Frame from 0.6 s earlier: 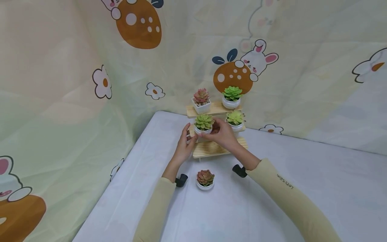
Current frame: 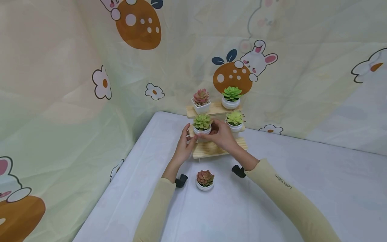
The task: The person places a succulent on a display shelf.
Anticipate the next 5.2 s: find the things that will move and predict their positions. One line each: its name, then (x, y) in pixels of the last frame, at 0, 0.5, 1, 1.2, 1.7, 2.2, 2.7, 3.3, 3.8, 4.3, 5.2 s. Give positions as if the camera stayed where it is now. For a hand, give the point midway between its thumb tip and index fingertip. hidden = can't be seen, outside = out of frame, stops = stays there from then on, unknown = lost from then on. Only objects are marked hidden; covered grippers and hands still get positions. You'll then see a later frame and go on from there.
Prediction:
reddish-brown succulent in round white pot: (205, 180) (205, 180) (205, 180) (205, 180) (205, 180) (205, 180) (205, 180) (206, 181) (206, 180) (211, 172) (222, 150)
right hand: (203, 128) (202, 129) (205, 131) (208, 132) (216, 143) (212, 165) (206, 180) (206, 182) (205, 182) (210, 173) (222, 150)

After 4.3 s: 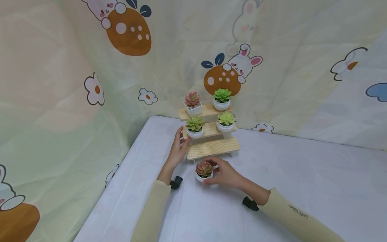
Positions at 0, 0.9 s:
reddish-brown succulent in round white pot: (204, 171) (215, 149)
right hand: (203, 173) (215, 150)

